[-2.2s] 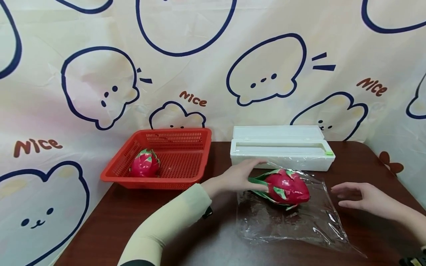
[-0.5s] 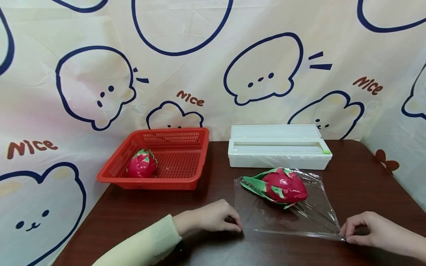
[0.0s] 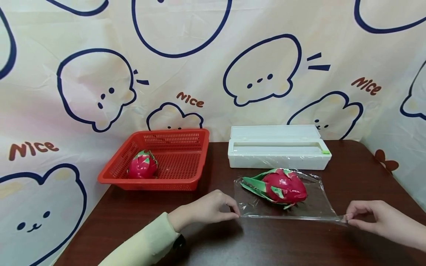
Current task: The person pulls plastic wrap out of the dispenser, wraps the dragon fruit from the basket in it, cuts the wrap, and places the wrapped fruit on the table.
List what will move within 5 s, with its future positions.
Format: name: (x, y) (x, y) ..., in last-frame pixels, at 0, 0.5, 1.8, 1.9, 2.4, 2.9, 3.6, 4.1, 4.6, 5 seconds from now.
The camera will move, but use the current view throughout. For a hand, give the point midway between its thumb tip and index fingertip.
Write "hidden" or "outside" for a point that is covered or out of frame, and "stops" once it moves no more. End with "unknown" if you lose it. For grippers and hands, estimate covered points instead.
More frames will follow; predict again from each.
sheet of clear plastic wrap: (285, 199) (285, 192) (284, 186) stops
left hand: (234, 217) (234, 200) (261, 166) (263, 167) (272, 174) (270, 176) (272, 186) (273, 188) (270, 183) (271, 183)
right hand: (343, 223) (340, 204) (287, 173) (286, 172) (286, 170) (295, 168) (292, 179) (294, 174) (292, 175) (288, 174)

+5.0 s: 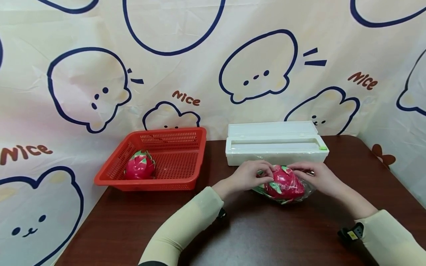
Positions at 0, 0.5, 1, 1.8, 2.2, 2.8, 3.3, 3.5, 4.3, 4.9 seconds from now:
pink dragon fruit with long green leaves: (282, 183) (281, 184) (281, 184) (281, 182) (281, 179) (278, 174) (277, 174) (277, 174) (277, 172) (277, 170)
sheet of clear plastic wrap: (286, 183) (285, 184) (285, 183) (285, 181) (283, 178) (281, 174) (281, 174) (281, 174) (280, 172) (280, 170)
left hand: (269, 180) (268, 179) (270, 185) (271, 175) (269, 170) (263, 160) (274, 160) (273, 160) (270, 158) (269, 155)
right hand: (286, 171) (293, 171) (289, 184) (289, 179) (287, 172) (284, 164) (284, 165) (284, 165) (289, 160) (281, 167)

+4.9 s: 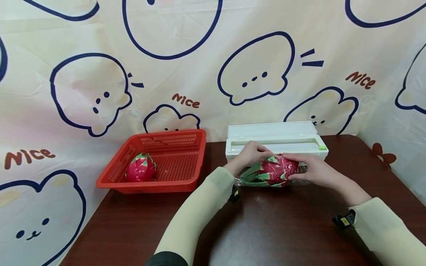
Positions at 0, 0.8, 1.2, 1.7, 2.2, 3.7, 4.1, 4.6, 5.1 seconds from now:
left hand: (269, 155) (274, 171) (273, 170) (276, 171) (276, 172) (276, 170) (276, 170) (263, 165) (236, 181)
right hand: (281, 167) (282, 164) (289, 159) (309, 176) (306, 165) (289, 159) (279, 165) stops

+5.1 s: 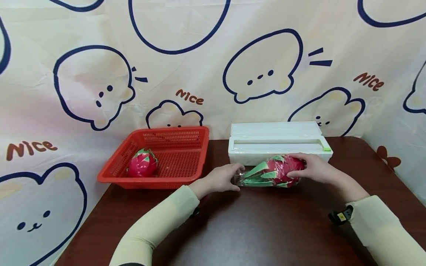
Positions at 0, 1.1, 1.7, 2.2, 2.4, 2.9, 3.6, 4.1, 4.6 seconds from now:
sheet of clear plastic wrap: (276, 171) (279, 171) (278, 170) (278, 171) (278, 171) (279, 172) (285, 171) stops
left hand: (238, 180) (248, 174) (253, 176) (255, 177) (255, 177) (253, 180) (252, 166) (259, 147) (269, 137)
right hand: (283, 165) (283, 165) (284, 163) (286, 162) (286, 163) (285, 164) (300, 151) (317, 133) (317, 134)

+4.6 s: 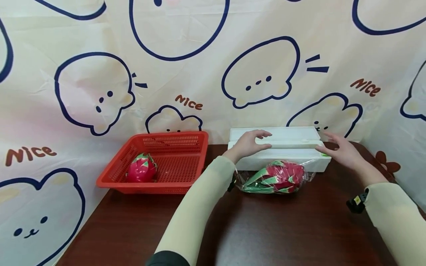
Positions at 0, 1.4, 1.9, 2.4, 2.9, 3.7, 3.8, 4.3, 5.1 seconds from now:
small green slide cutter: (326, 154) (326, 154) (326, 154) (326, 153) (325, 154) (315, 153) (312, 154) (305, 154) (291, 154)
left hand: (267, 141) (298, 143) (310, 149) (318, 154) (321, 155) (310, 154) (308, 154) (301, 155) (286, 155)
right hand: (315, 139) (314, 151) stops

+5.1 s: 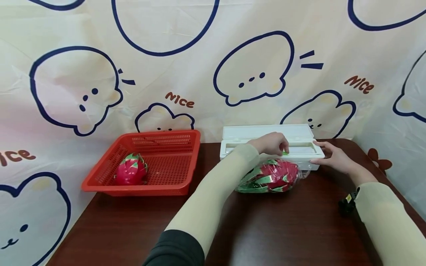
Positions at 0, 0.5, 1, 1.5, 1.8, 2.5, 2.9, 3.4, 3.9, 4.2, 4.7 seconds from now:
small green slide cutter: (285, 154) (278, 154) (274, 155) (269, 155) (256, 155) (247, 155) (235, 155) (229, 155) (226, 155) (225, 155) hidden
left hand: (280, 154) (277, 156) (273, 156) (266, 155) (252, 156) (241, 154) (230, 154) (225, 155) (221, 154) (222, 154) (232, 157)

